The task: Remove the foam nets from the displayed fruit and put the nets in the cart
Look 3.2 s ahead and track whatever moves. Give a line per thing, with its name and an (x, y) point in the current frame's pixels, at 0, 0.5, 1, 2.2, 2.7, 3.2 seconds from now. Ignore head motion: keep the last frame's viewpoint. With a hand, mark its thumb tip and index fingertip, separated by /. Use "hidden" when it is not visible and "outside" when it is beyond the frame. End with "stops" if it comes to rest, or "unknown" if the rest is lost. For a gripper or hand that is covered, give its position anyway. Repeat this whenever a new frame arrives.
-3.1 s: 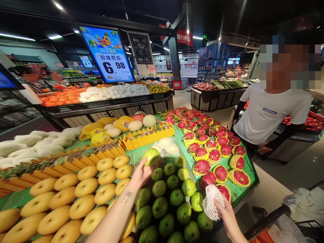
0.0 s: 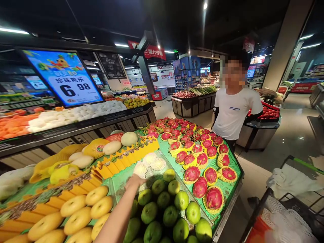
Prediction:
green guava: (140, 170) (133, 181) (172, 185) (174, 205) (174, 202) (186, 196)
white foam net: (140, 170) (133, 181) (172, 185) (173, 204) (166, 201) hidden
left hand: (148, 179)/(142, 176) (139, 182)/(129, 176) (176, 192)/(162, 174) (158, 200)/(169, 192) unknown

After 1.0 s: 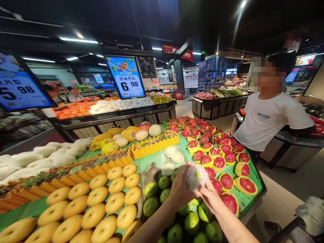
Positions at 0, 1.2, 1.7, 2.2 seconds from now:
green guava: (195, 178) (196, 195) (196, 192) (204, 192)
white foam net: (195, 178) (195, 194) (190, 190) hidden
left hand: (197, 185)/(189, 165) (183, 186)/(190, 183) unknown
right hand: (198, 185)/(195, 166) (203, 212)/(203, 187) (196, 207)/(195, 183) (207, 188)/(201, 189)

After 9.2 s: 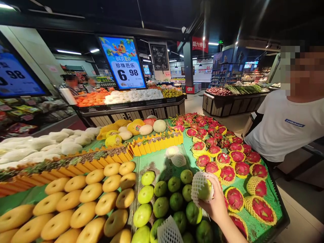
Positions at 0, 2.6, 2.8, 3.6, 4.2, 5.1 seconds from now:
green guava: (204, 188) (202, 211) (191, 214) (192, 207) (216, 189) (164, 171)
white foam net: (199, 188) (211, 214) (199, 216) (202, 212) outside outside
right hand: (200, 200)/(204, 179) (195, 227)/(204, 193) (185, 234)/(193, 202) (190, 222)/(192, 199) (225, 190)/(209, 185) (174, 168)/(180, 160)

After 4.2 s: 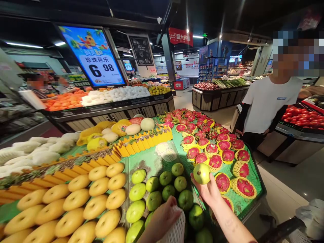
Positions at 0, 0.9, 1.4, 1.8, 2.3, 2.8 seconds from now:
green guava: (201, 173) (154, 166) (151, 171) hidden hidden hidden
white foam net: (175, 227) (175, 215) stops
green guava: (169, 156) (165, 155) (164, 154) (175, 156) (184, 163) (180, 163)
white foam net: (169, 156) (165, 155) (164, 154) (175, 156) (186, 164) (184, 163)
left hand: (177, 209)/(176, 205) (157, 170)/(155, 161) (150, 177)/(154, 166) (159, 155)/(162, 151) (178, 163)/(181, 158) (184, 172)/(182, 158)
right hand: (209, 173)/(196, 171) (163, 162)/(169, 153) (161, 160)/(167, 152) (170, 163)/(178, 153) (180, 172)/(190, 154) (185, 172)/(187, 158)

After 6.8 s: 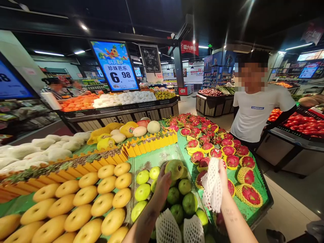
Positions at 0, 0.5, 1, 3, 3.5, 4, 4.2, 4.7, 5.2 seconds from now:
white foam net: (213, 185) (223, 199) (233, 213) hidden outside hidden hidden hidden hidden
green guava: (174, 169) (178, 159) (178, 157) hidden hidden hidden hidden hidden hidden
left hand: (170, 169)/(171, 163) (169, 156)/(180, 155) (184, 158)/(181, 155) (177, 215)/(180, 205) (177, 203)/(176, 196) (165, 228)/(169, 215) (160, 229)/(166, 215) (162, 229)/(167, 214) (176, 223)/(180, 206)

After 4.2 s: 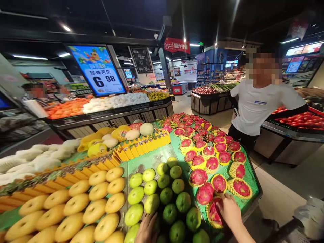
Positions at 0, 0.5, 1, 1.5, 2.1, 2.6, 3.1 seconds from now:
left hand: (154, 228)/(160, 215) (155, 228)/(160, 213) (169, 221)/(173, 205) (169, 212)/(172, 199) (180, 214)/(183, 199) (182, 207)/(185, 194) (184, 207)/(185, 194)
right hand: (218, 203)/(220, 196) (204, 206)/(202, 191) (181, 208)/(182, 193) (185, 216)/(180, 192) (195, 229)/(188, 209) (193, 229)/(192, 207) (192, 228)/(192, 211)

